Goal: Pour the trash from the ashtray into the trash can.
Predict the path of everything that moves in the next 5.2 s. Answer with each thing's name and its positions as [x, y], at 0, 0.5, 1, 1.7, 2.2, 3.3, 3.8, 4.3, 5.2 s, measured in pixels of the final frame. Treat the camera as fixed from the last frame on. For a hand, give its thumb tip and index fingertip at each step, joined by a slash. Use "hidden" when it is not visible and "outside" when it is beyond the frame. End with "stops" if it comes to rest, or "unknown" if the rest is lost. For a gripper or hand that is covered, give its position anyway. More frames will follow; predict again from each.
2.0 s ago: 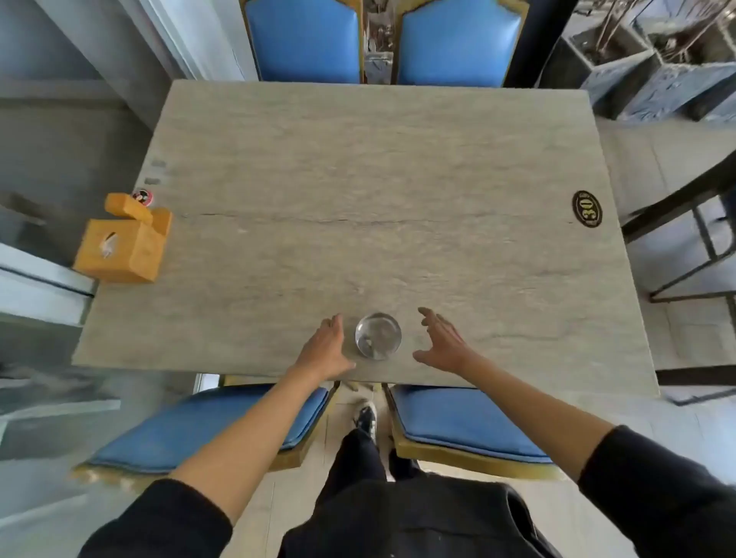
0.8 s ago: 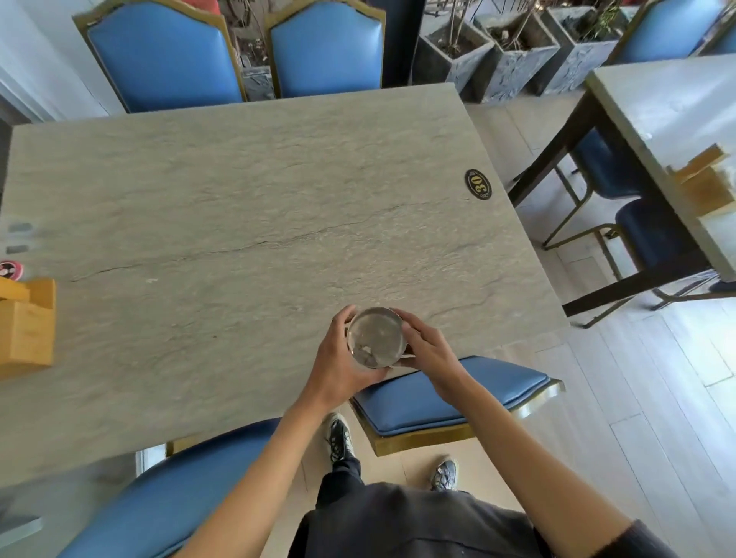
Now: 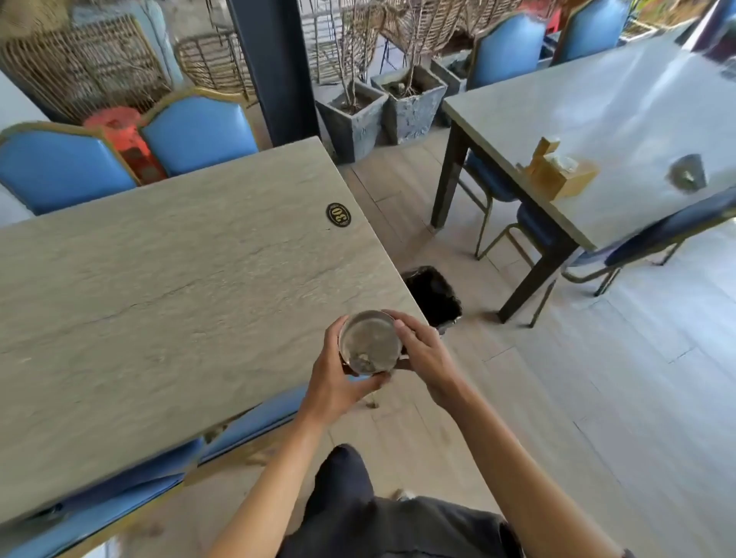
round metal ashtray: [370, 343] [448, 272] [498, 219] [502, 198] [475, 241] [438, 293] [437, 297] [432, 301] [436, 310]
left hand: [392, 375]/[353, 319] [466, 299]/[435, 255] [517, 237]/[482, 202] [493, 226]/[478, 219] [457, 280]/[448, 281] [429, 323]/[417, 321] [429, 325]/[416, 322] [429, 325]/[417, 321] [430, 331]/[416, 325]
right hand: [398, 321]/[381, 313] [477, 257]/[458, 266] [516, 211]/[488, 228] [503, 184]/[481, 200] [477, 231]/[462, 246] [429, 285]/[429, 297] [424, 286]/[427, 294] [422, 301]/[427, 298] [430, 318]/[433, 305]

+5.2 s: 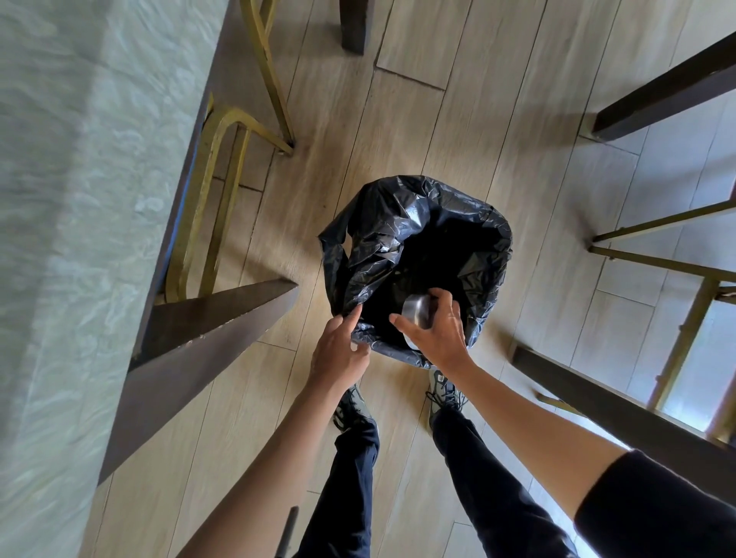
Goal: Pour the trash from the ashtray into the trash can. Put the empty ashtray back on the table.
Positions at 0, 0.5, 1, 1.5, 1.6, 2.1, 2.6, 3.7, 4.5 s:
round metal ashtray: [417, 315] [416, 321] [416, 323] [441, 306] [448, 301] [449, 301] [650, 388] hidden hidden
left hand: [364, 342]/[357, 303] [366, 342]/[358, 304] [366, 345]/[357, 307] [367, 343]/[358, 307] [366, 342]/[359, 308] [355, 343]/[359, 331] [437, 474]/[464, 483] unknown
right hand: [391, 320]/[428, 293] [391, 332]/[427, 304] [390, 332]/[426, 306] [456, 280]/[436, 288] [465, 276]/[443, 284] [478, 273]/[443, 285] outside/[638, 345] unknown

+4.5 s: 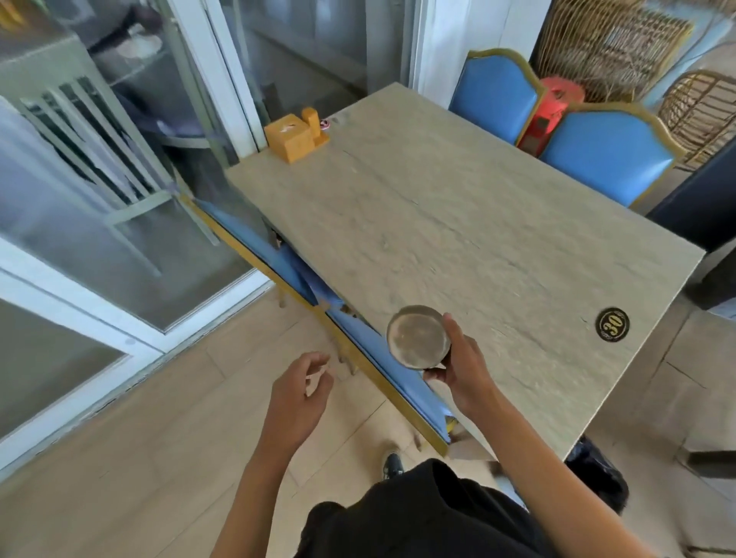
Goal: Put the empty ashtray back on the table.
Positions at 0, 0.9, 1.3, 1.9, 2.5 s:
round metal ashtray: [417, 337] [334, 253] [362, 268] [379, 245] [413, 214]
left hand: [330, 373]/[330, 358] [319, 278]/[344, 220] [346, 292]/[379, 238] [370, 261]/[386, 230] [405, 226]/[419, 203]
right hand: [444, 315]/[422, 328] [363, 252]/[346, 260] [392, 270]/[371, 276] [403, 255]/[399, 255] [414, 222]/[417, 227]

